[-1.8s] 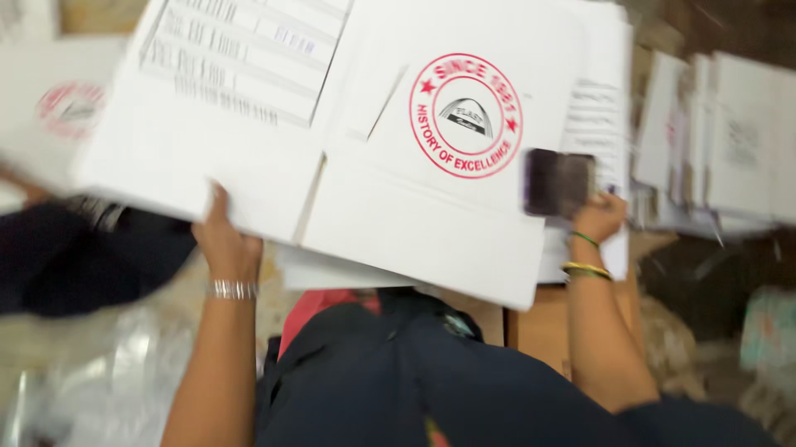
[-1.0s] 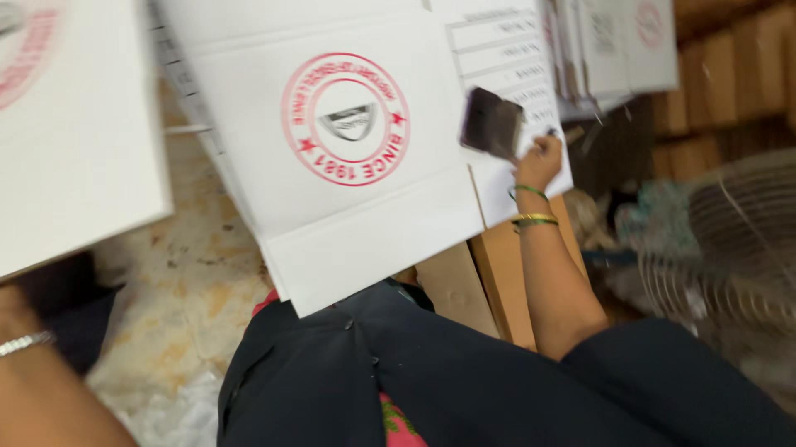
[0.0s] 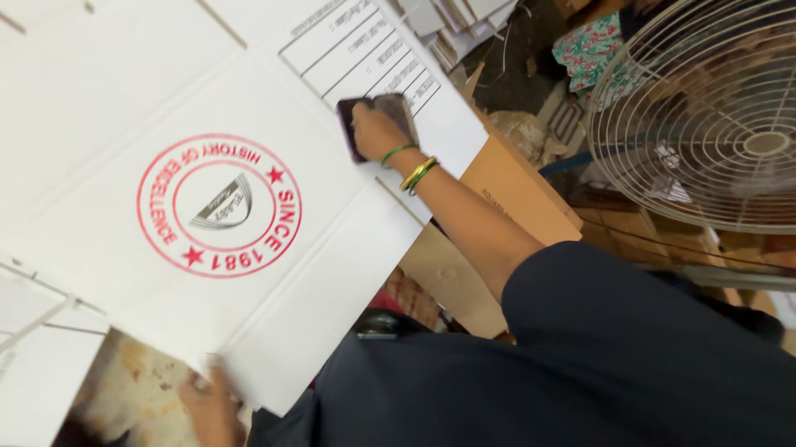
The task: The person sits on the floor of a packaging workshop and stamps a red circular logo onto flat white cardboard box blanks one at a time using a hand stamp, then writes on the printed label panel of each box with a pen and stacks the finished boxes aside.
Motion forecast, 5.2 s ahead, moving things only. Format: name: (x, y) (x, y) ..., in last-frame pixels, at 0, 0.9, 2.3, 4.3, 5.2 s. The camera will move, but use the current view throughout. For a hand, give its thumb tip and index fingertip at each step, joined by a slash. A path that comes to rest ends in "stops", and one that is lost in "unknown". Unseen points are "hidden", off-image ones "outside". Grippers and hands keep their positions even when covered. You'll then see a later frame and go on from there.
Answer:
open metal ink pad tin: (377, 124) (377, 124) (397, 171) (403, 77) (352, 78)
small purple hand stamp: (392, 107) (380, 62) (416, 130) outside outside
flat white box blank with red logo: (243, 143) (265, 147) (220, 179) (331, 207) (207, 154)
left hand: (214, 358)/(197, 367) (327, 313)/(332, 297) (304, 339)/(315, 317) (209, 393)/(145, 440) (299, 295)/(231, 354)
right hand: (355, 124)/(355, 124) (379, 80)/(373, 75) (417, 141)/(416, 145) (421, 7)/(423, 10) outside

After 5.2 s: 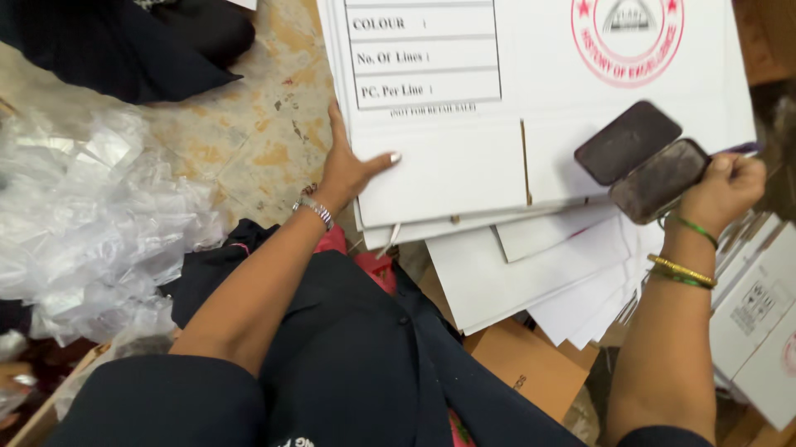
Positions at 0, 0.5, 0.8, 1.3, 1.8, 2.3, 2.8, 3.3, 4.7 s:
open metal ink pad tin: (642, 161) (631, 145) stops
small purple hand stamp: (739, 151) (723, 113) (622, 146) (630, 148) (610, 156) (475, 58) (486, 60) (488, 53) (633, 119)
flat white box blank with red logo: (535, 37) (503, 99) (495, 98) (513, 91) (530, 96) (547, 91) stops
left hand: (390, 158)/(326, 102) (318, 132)/(285, 61) (312, 138)/(281, 72) (328, 139)/(306, 67) (344, 144)/(316, 82) (349, 135)/(328, 86) (365, 121)/(342, 90) (343, 146)/(320, 125) (322, 139)/(311, 159)
right hand: (720, 159)/(719, 159) (704, 121)/(706, 117) (647, 162)/(645, 147) (628, 151)/(634, 150) (616, 155)/(617, 156) (488, 67)/(494, 66) (491, 63)/(500, 61) (494, 48)/(500, 46) (637, 116)/(646, 117)

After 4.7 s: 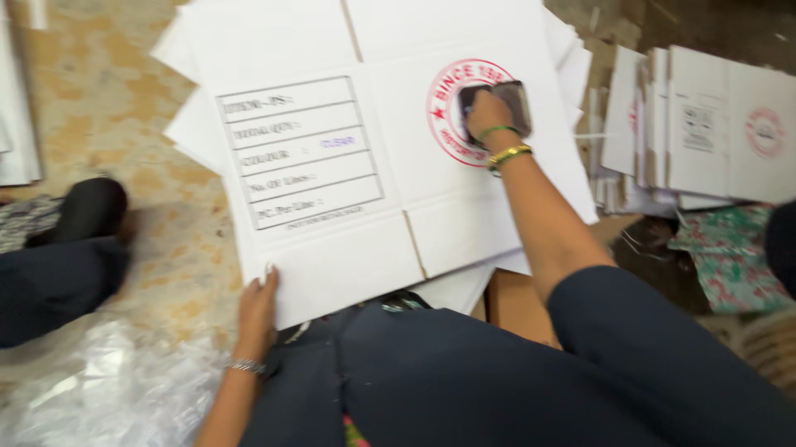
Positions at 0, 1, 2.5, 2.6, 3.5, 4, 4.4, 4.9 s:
small purple hand stamp: (469, 109) (459, 148) (574, 335) (565, 298) (407, 148) (405, 164) (406, 169) (393, 172)
left hand: (275, 270)/(278, 286) (304, 262)/(299, 266) (515, 146)/(509, 151) (432, 107)/(421, 122) (66, 178)/(75, 209) (23, 162)/(46, 176) (23, 159)/(44, 175) outside
right hand: (469, 107)/(476, 101) (460, 146)/(465, 145) (579, 336)/(582, 336) (570, 296)/(573, 296) (409, 146)/(420, 143) (407, 165)/(419, 160) (407, 170)/(421, 164) (393, 172)/(408, 164)

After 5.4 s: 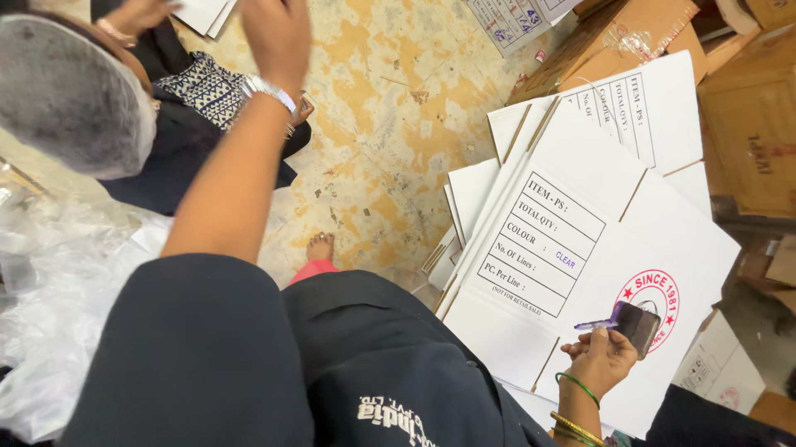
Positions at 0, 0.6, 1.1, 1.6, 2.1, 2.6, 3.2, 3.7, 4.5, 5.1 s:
small purple hand stamp: (596, 325) (606, 328) (611, 373) (626, 395) (598, 374) (594, 368) (601, 362) (618, 352) (613, 367) (615, 371)
right hand: (601, 331)/(610, 334) (610, 336)/(619, 335) (615, 379)/(622, 378) (626, 401)/(635, 404) (602, 381)/(605, 385) (597, 374)/(601, 380) (602, 369)/(608, 375) (622, 359)/(627, 363) (612, 373)/(622, 377) (617, 377)/(625, 382)

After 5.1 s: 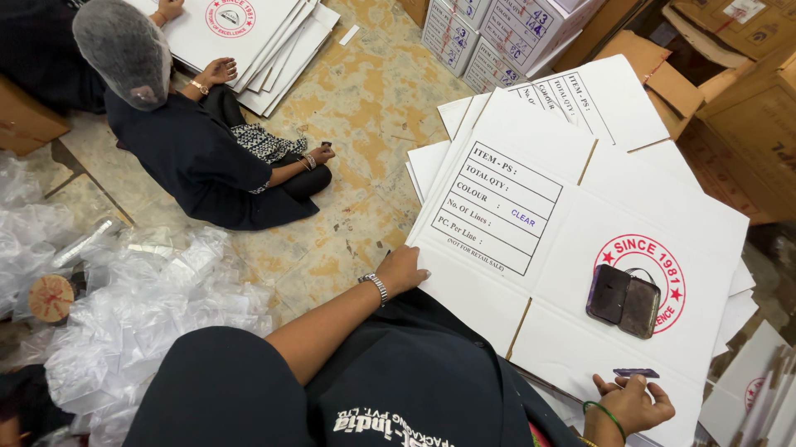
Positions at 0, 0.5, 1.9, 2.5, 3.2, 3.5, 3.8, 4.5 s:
small purple hand stamp: (636, 372) (637, 372) (639, 380) (639, 378) (610, 382) (621, 362) (601, 296) (623, 341)
flat white box blank with red logo: (568, 248) (568, 248) (568, 248) (568, 248) (568, 248) (568, 248) (567, 245) (588, 248)
left hand: (427, 274)/(415, 260) (428, 278)/(417, 260) (430, 284)/(417, 265) (431, 285)/(418, 265) (404, 274)/(391, 245) (405, 262)/(384, 244) (397, 277)/(375, 262) (456, 275)/(430, 262)
right hand: (638, 379)/(652, 388) (639, 377)/(653, 387) (635, 387)/(655, 394) (636, 386)/(656, 394) (607, 384)/(623, 392) (609, 358)/(622, 362) (602, 304)/(608, 305) (632, 343)/(638, 336)

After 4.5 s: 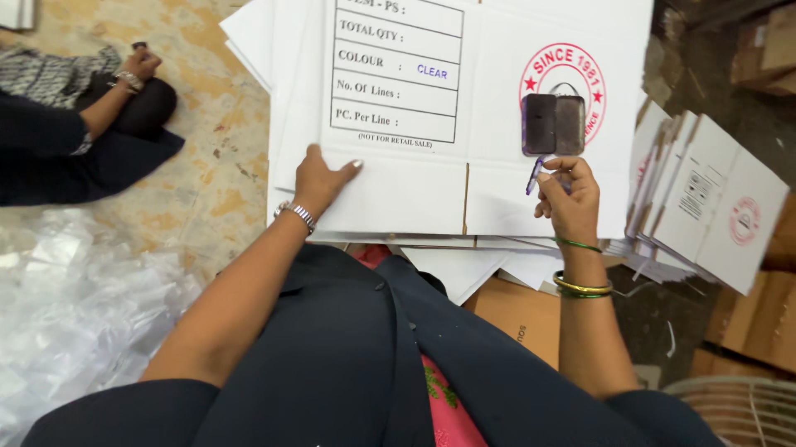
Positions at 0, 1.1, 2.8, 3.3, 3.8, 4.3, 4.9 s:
open metal ink pad tin: (552, 125) (552, 125) (607, 197) (574, 220) (514, 265) (603, 292) (622, 334)
small purple hand stamp: (535, 175) (604, 172) (624, 217) (582, 251) (530, 316) (632, 341) (652, 387)
flat white box blank with red logo: (485, 81) (235, 116) hidden (429, 99) (435, 73) (440, 45) (488, 102)
left hand: (354, 163)/(322, 159) (134, 167)/(132, 177) unknown
right hand: (543, 174)/(548, 166) (598, 172)/(605, 169) (587, 218)/(617, 203) (552, 254)/(579, 244) (500, 306)/(526, 309) (590, 326)/(628, 334) (608, 371)/(647, 381)

